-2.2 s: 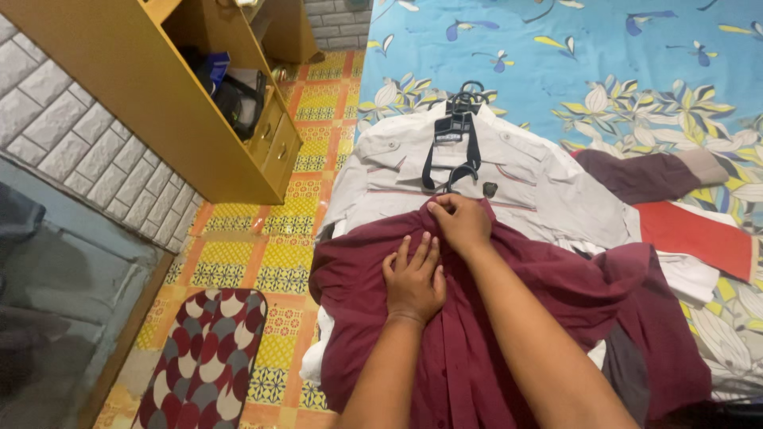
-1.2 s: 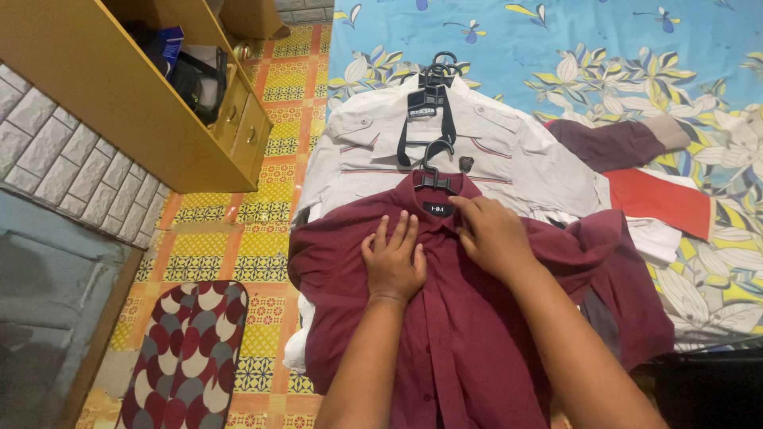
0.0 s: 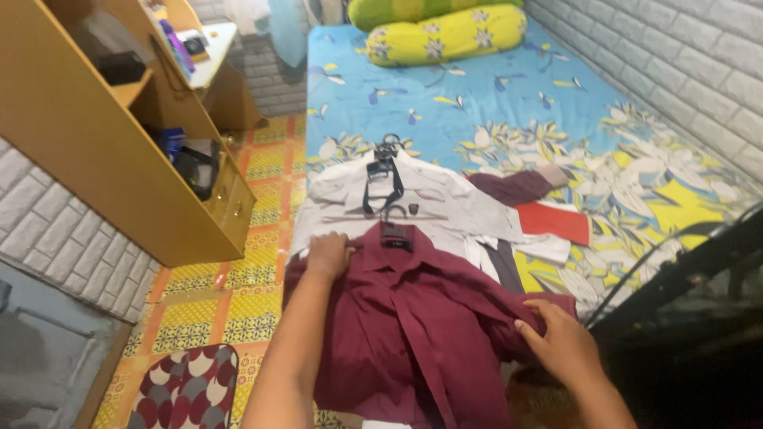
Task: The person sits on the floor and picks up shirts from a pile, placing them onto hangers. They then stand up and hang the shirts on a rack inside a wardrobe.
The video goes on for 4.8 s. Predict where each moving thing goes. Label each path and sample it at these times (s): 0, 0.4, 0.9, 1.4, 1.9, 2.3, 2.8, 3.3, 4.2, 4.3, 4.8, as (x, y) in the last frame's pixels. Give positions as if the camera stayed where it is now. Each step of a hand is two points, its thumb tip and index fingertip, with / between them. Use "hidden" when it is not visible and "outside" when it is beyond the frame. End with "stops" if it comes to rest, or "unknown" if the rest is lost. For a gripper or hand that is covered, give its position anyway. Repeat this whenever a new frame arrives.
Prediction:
maroon shirt on black hanger: (403, 328) (423, 313) (324, 179) (481, 320) outside outside outside outside outside outside outside
left hand: (354, 250)/(343, 243) (324, 197)/(316, 192) unknown
right hand: (516, 324)/(529, 303) (511, 228)/(536, 159) unknown

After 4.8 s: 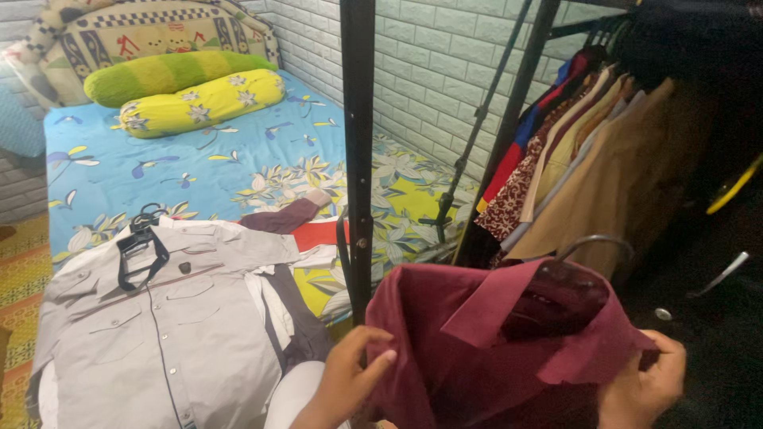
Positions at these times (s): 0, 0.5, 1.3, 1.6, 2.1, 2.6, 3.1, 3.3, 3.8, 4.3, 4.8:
maroon shirt on black hanger: (507, 391) (449, 399) (328, 410) (310, 395) (277, 355) (273, 359) (281, 353) (273, 384) (281, 402) (291, 410) outside
left hand: (391, 355)/(388, 339) (339, 371)/(319, 327) (239, 357)/(236, 361) (202, 362)/(207, 368) (142, 367)/(161, 368) (130, 381)/(147, 383) (112, 380)/(135, 376) (99, 410)/(122, 400) (114, 404)/(130, 405) (146, 361)/(148, 370) outside
right hand: (623, 337)/(634, 345) (531, 305)/(545, 307) (432, 316)/(447, 291) (414, 335)/(419, 307) (415, 315)/(411, 316) (437, 302)/(453, 277) (430, 308)/(434, 288) (398, 314)/(402, 289) (392, 320)/(392, 313) (417, 311)/(428, 276) (170, 272)/(92, 222)

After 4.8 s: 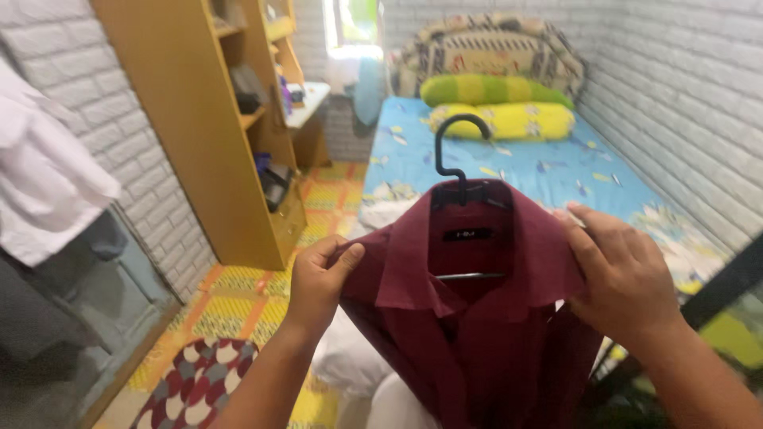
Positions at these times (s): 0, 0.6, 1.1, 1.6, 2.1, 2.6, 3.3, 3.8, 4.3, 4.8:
maroon shirt on black hanger: (471, 363) (444, 216) (462, 171) (473, 280) (563, 342) outside outside outside outside outside
left hand: (361, 245)/(359, 258) (277, 55)/(286, 53) (269, 85)/(271, 83) (350, 231)/(364, 234) (460, 341)/(468, 316) outside outside unknown
right hand: (563, 271)/(562, 215) (573, 34)/outside (645, 4)/outside (587, 294)/(637, 248) outside outside outside unknown

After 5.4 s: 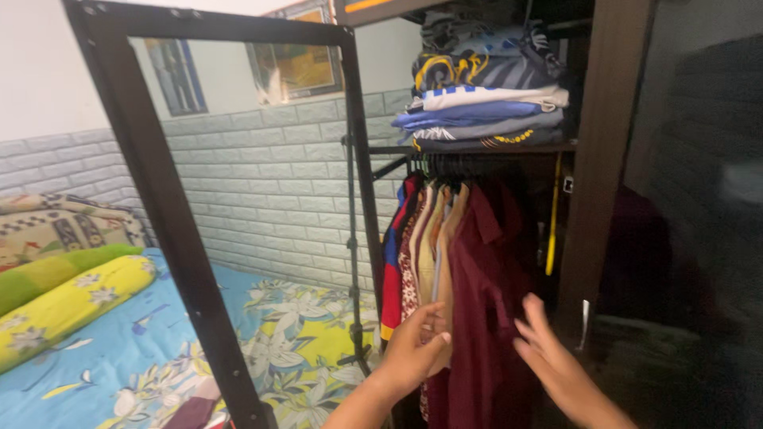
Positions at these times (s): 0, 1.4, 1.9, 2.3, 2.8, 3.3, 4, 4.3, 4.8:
left hand: (448, 336)/(444, 304) outside outside outside outside unknown
right hand: (521, 342)/(535, 300) outside outside outside outside outside outside outside outside

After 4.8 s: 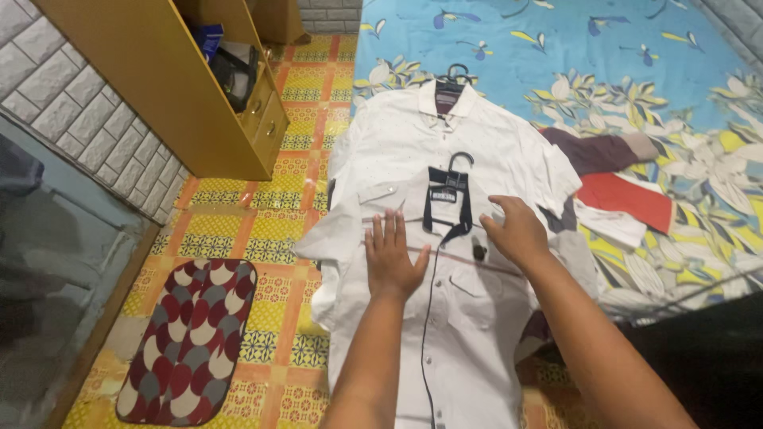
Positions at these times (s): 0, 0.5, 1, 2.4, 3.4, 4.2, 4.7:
light grey dark-trimmed shirt on black hanger: (432, 310) (432, 299) (428, 296) (433, 302) (435, 282) stops
left hand: (427, 248)/(395, 213) (428, 246)/(397, 211) (425, 246)/(397, 211) (457, 251)/(443, 218) (426, 193)/(428, 196) (437, 197)/(429, 185) (433, 195)/(420, 186)
right hand: (483, 218)/(492, 199) (449, 182)/(449, 162) (471, 210)/(492, 177) (456, 249)/(456, 223) (453, 248)/(447, 219) stops

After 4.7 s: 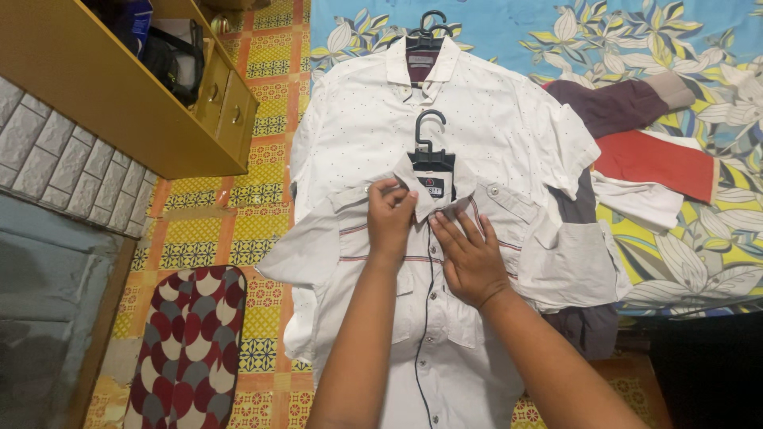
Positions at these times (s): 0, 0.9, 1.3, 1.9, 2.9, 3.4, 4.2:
light grey dark-trimmed shirt on black hanger: (429, 304) (432, 295) (430, 295) (430, 297) (424, 321) (423, 322) (421, 311)
left hand: (414, 195)/(398, 182) (395, 190)/(402, 154) (390, 190)/(394, 151) (400, 192)/(404, 153) (427, 247)/(418, 212) stops
right hand: (449, 258)/(433, 220) (451, 258)/(435, 222) (450, 259)/(434, 222) (448, 258)/(433, 223) (445, 264)/(432, 230) (448, 258)/(472, 217) (461, 203)/(455, 191)

